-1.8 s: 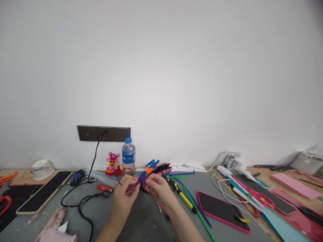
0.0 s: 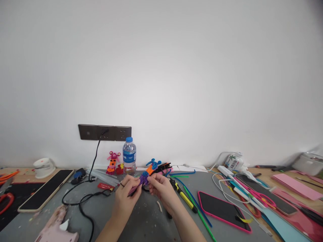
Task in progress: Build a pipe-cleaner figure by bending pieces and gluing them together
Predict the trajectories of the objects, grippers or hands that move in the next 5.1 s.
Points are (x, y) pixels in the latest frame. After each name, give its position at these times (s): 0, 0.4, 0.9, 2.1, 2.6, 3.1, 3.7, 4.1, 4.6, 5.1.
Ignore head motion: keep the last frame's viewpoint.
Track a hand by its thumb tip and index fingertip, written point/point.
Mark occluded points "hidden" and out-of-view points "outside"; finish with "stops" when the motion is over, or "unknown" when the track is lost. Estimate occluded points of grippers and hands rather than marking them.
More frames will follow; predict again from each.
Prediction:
purple, orange and blue pipe-cleaner figure: (148, 172) (147, 171) (144, 166) (152, 176) (152, 176) (150, 180) stops
left hand: (138, 182)/(141, 186) (138, 181)/(135, 183) (136, 174)/(132, 178) (144, 182)/(141, 184) (144, 186)/(140, 173) (143, 187)/(141, 179) stops
right hand: (147, 176)/(151, 183) (151, 172)/(153, 184) (154, 171)/(155, 175) (153, 180)/(152, 174) (151, 178)/(151, 174) (148, 184)/(148, 181) (148, 188)/(148, 184) (147, 188)/(148, 184) (146, 187)/(147, 184) (146, 186)/(146, 181)

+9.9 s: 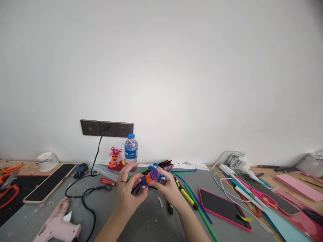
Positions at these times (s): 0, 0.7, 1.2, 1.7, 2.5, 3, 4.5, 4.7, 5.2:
purple, orange and blue pipe-cleaner figure: (151, 177) (151, 177) (151, 176) (150, 175) (157, 170) (157, 170) (158, 173) (159, 173) (151, 180)
left hand: (141, 182)/(143, 176) (141, 182)/(143, 177) (141, 180)/(142, 176) (141, 181)/(142, 176) (143, 181)/(143, 175) (150, 182)/(151, 186) (152, 188)/(152, 191) (150, 188)/(151, 192) (141, 177)/(142, 174)
right hand: (149, 181)/(148, 175) (149, 181)/(148, 175) (150, 181)/(148, 174) (150, 181)/(149, 175) (160, 169)/(155, 166) (161, 168)/(156, 167) (159, 168)/(154, 166) (160, 167)/(156, 167) (152, 175)/(148, 175)

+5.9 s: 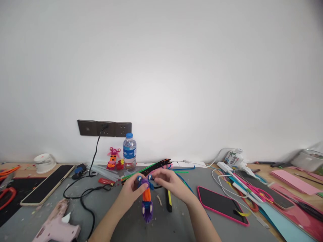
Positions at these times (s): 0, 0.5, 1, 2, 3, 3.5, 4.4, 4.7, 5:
purple, orange and blue pipe-cleaner figure: (147, 196) (156, 217) (151, 216) stops
long black pipe cleaner: (155, 188) (153, 185) (150, 180) (145, 182) (120, 167) (132, 187) (119, 176) (121, 185) (119, 198)
yellow and black pliers: (169, 198) (169, 198) (169, 198) (169, 198) (169, 198) (171, 179) (188, 166) (189, 167) (184, 169)
left hand: (149, 185)/(147, 184) (154, 204)/(153, 195) (145, 186)/(151, 179) (145, 184)/(148, 176) (118, 168)/(122, 174) (137, 177)/(140, 181) (126, 166)/(127, 168) (129, 170)/(131, 173) (133, 169)/(128, 181)
right hand: (154, 177)/(152, 177) (162, 185)/(161, 185) (153, 174)/(153, 176) (162, 168)/(163, 169) (162, 188)/(167, 171) (167, 179)/(169, 164) (181, 160)/(182, 158) (179, 162)/(181, 154) (172, 165)/(177, 151)

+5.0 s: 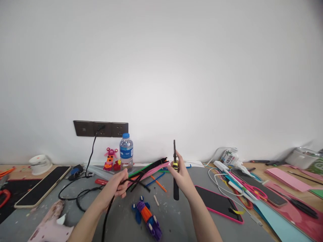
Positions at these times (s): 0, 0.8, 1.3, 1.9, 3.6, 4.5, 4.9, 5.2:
long black pipe cleaner: (113, 198) (121, 209) (115, 209) (122, 220) (132, 231) (134, 235) (129, 236) (129, 239)
yellow and black pliers: (176, 167) (175, 168) (163, 182) (163, 187) (156, 230) (159, 232) (162, 238) outside
left hand: (130, 169)/(124, 181) (135, 197)/(134, 193) (136, 176)/(128, 193) (138, 181)/(142, 186) (148, 184)/(152, 186) (153, 188)/(155, 196) (155, 192)/(154, 203) (159, 201)/(159, 214)
right hand: (169, 165)/(173, 151) (168, 164)/(176, 154) (159, 186)/(160, 159) (161, 193)/(157, 166) (156, 224)/(160, 189) (158, 225)/(163, 190) (161, 234)/(164, 195) outside/(167, 203)

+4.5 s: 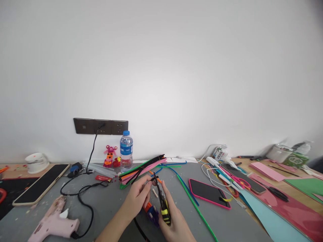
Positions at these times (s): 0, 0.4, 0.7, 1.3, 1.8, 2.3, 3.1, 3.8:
long black pipe cleaner: (137, 222) (133, 223) (132, 226) (133, 222) (132, 223) (130, 223) (132, 220) (126, 224)
yellow and black pliers: (164, 208) (166, 214) (172, 226) (172, 214) (166, 219) (164, 223) (168, 219) (167, 222)
left hand: (153, 180)/(155, 187) (155, 184)/(154, 194) (159, 191)/(159, 203) (155, 185)/(156, 196) (155, 185)/(154, 197) (155, 186)/(151, 200) (155, 189)/(155, 202) (153, 190)/(155, 202)
right hand: (157, 213)/(162, 182) (160, 221)/(162, 187) (165, 233)/(165, 195) (167, 222)/(163, 200) (159, 230)/(160, 199) (158, 234)/(159, 199) (162, 235)/(160, 199) (161, 237)/(159, 198)

